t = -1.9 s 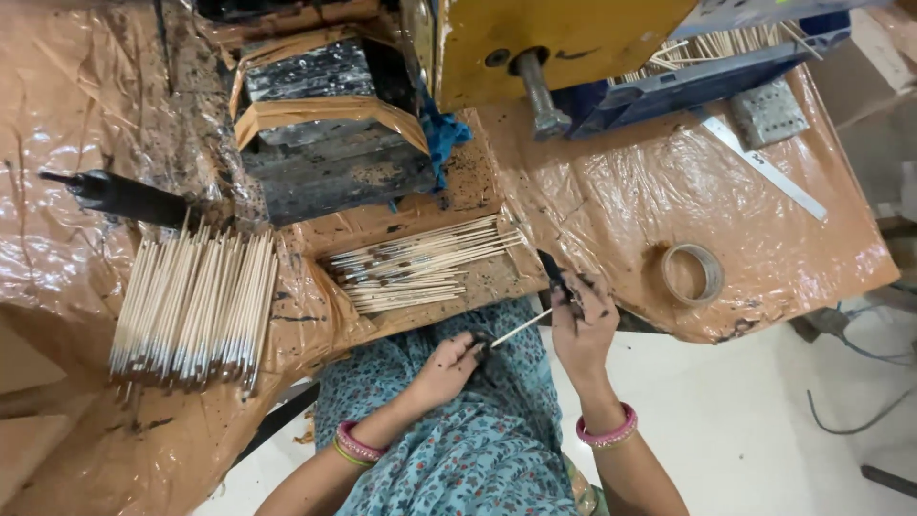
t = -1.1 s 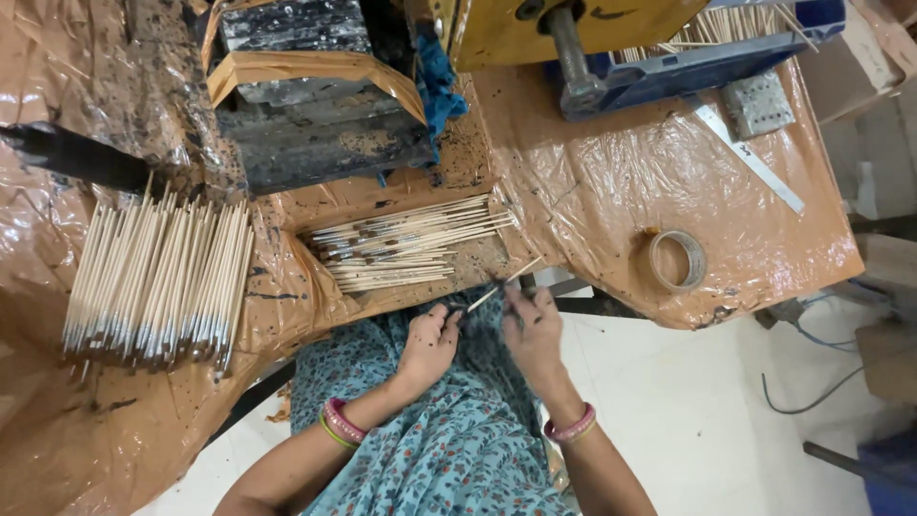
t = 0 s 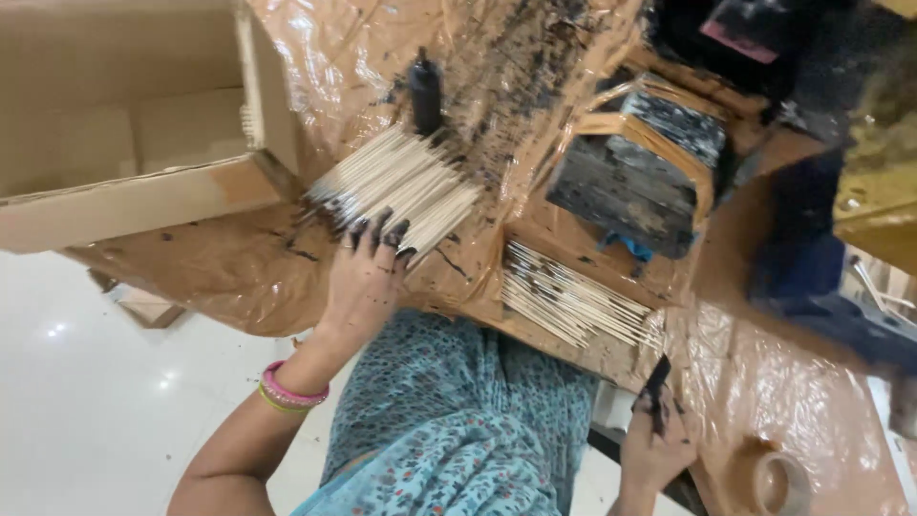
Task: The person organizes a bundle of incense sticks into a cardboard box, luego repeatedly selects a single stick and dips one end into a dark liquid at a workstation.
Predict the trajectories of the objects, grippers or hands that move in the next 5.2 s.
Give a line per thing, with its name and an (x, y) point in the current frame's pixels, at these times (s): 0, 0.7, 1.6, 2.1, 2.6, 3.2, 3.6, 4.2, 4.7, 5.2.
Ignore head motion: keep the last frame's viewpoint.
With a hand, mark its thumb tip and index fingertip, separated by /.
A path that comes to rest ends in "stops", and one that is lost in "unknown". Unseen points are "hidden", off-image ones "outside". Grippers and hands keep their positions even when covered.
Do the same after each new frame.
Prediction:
black scraping blade: (655, 387) (636, 406) (648, 399) (589, 378) (621, 391) (617, 384) (626, 401) (620, 393) (544, 388) (642, 389)
thin wooden brush stick: hidden hidden (615, 387) (601, 381) (602, 380) (601, 385) (590, 379) (584, 385) (580, 377) (570, 371)
left hand: (406, 263)/(407, 255) (514, 314)/(519, 305) (573, 384)/(567, 378) (550, 383)/(548, 383) (557, 391)/(546, 391) (554, 391)/(543, 390) (544, 380)/(529, 383) (536, 390)/(524, 390) (528, 390)/(518, 389) (509, 387)/(508, 385)
right hand: (644, 402)/(649, 394) (625, 422)/(639, 412) (645, 405)/(652, 392) (596, 404)/(603, 381) (605, 411)/(614, 386) (605, 408)/(613, 383) (595, 413)/(611, 388) (600, 417)/(617, 392) (553, 413)/(571, 384) (619, 407)/(638, 391)

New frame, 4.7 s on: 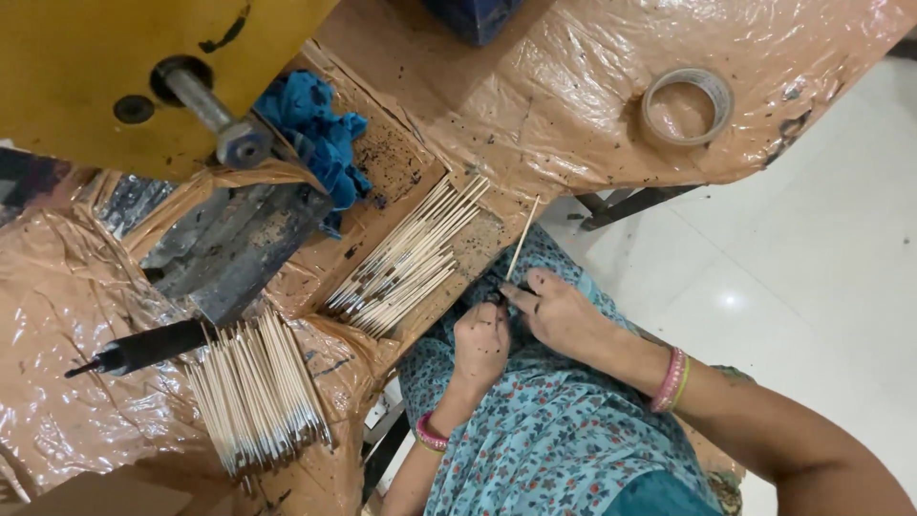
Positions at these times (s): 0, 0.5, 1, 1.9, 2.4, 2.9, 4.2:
black scraping blade: (504, 297) (551, 197) (534, 226) (513, 266) (533, 242) (545, 222) (539, 263)
thin wooden brush stick: (520, 245) (502, 262) (248, 377) stops
thin wooden brush stick: hidden hidden hidden (427, 291) (522, 211) (513, 246) (522, 252)
left hand: (504, 308)/(498, 317) (482, 336)/(480, 336) (277, 417)/(265, 406) (429, 279)/(423, 263) (514, 290)/(521, 278) (508, 291)/(504, 286) (515, 297)/(508, 303)
right hand: (534, 297)/(513, 269) (560, 230)/(551, 204) (550, 243)/(540, 223) (525, 296)/(514, 284) (549, 258)/(537, 240) (555, 228)/(542, 212) (558, 268)/(535, 253)

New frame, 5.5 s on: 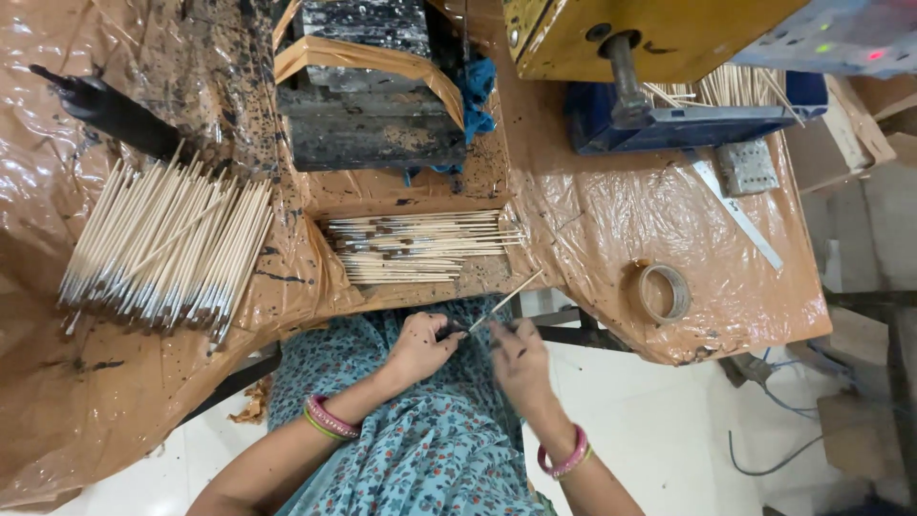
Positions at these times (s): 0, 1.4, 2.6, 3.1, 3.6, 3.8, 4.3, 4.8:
black scraping blade: (497, 333) (519, 312) (541, 276) (516, 301) (481, 323) (514, 306) (508, 318) (483, 326)
thin wooden brush stick: (504, 302) (226, 271) stops
left hand: (460, 334)/(460, 332) (371, 281)/(377, 267) (462, 319)/(464, 314) (466, 323)/(456, 327) (463, 333)/(456, 337) (465, 329)/(458, 334) (466, 326)/(466, 329) (467, 327)/(458, 329)
right hand: (512, 332)/(507, 312) (525, 331)/(528, 316) (542, 291)/(544, 275) (516, 315)/(512, 292) (500, 335)/(493, 312) (515, 321)/(512, 297) (507, 341)/(502, 321) (502, 334)/(498, 311)

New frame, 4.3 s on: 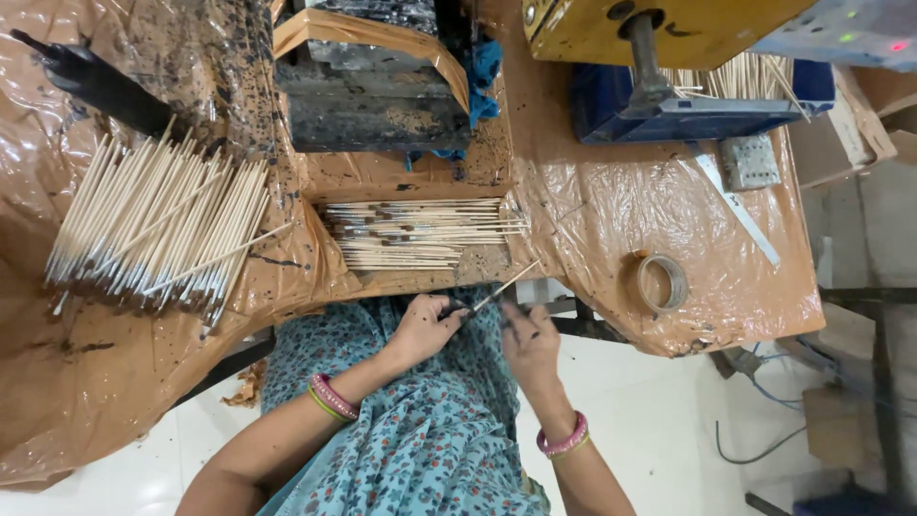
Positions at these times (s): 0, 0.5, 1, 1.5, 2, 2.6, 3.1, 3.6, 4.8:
black scraping blade: (506, 307) (481, 314) (535, 275) (480, 317) (491, 310) (493, 313) (511, 292) (523, 277) (498, 280)
thin wooden brush stick: (504, 287) (506, 284) (498, 288) (511, 280) (517, 281) (518, 280) (522, 284) (514, 271) (500, 270)
left hand: (463, 314)/(463, 317) (464, 314)/(455, 317) (466, 316)/(455, 318) (466, 323)/(457, 322) (457, 328)/(461, 322) (463, 324)/(467, 314) (474, 324)/(476, 311) (460, 307)/(466, 291) (457, 296)/(459, 294)
right hand: (504, 330)/(499, 309) (499, 322)/(496, 299) (524, 306)/(522, 282) (497, 329)/(497, 303) (500, 325)/(499, 301) (504, 320)/(500, 296) (514, 308)/(513, 285) (527, 300)/(528, 274) (497, 307)/(495, 282)

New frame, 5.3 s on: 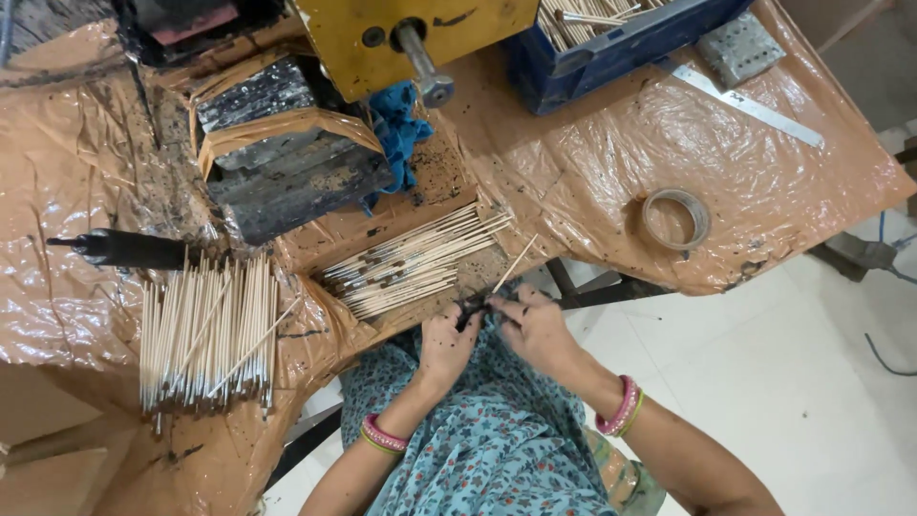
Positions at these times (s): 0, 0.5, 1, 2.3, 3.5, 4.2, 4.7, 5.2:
black scraping blade: (493, 305) (522, 279) (520, 267) (500, 315) (516, 290) (513, 287) (527, 250) (492, 308)
thin wooden brush stick: (510, 269) (509, 276) (507, 274) (514, 270) (219, 346) stops
thin wooden brush stick: hidden hidden hidden hidden hidden (425, 284) (516, 268) (514, 268)
left hand: (479, 313)/(476, 311) (481, 315)/(477, 314) (473, 314)/(479, 314) (479, 309)/(483, 315) (381, 328)/(377, 319) (417, 296)/(405, 284) (484, 312)/(480, 311) (482, 312)/(489, 317)
right hand: (510, 320)/(496, 295) (523, 295)/(515, 270) (521, 299)/(510, 277) (518, 312)/(508, 290) (528, 308)/(525, 290) (520, 297)/(518, 283) (535, 260)/(532, 250) (507, 312)/(493, 293)

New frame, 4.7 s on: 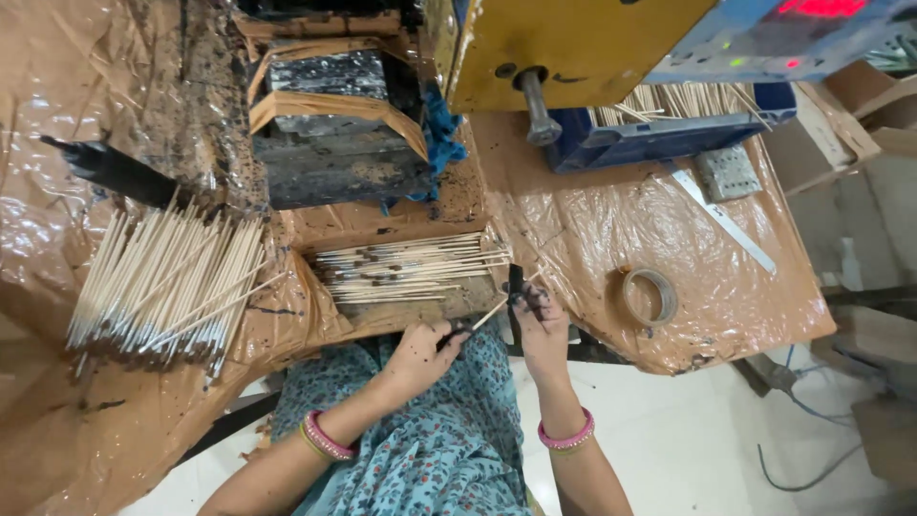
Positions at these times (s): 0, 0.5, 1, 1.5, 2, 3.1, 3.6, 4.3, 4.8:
black scraping blade: (516, 290) (471, 335) (489, 321) hidden hidden (485, 315) (468, 335) (420, 346) (469, 352)
thin wooden brush stick: (503, 304) (496, 304) (486, 310) (474, 312) (462, 313) (469, 318) (469, 325) (118, 288) hidden
right hand: (521, 301)/(520, 291) (484, 343)/(476, 321) (501, 342)/(494, 321) unknown

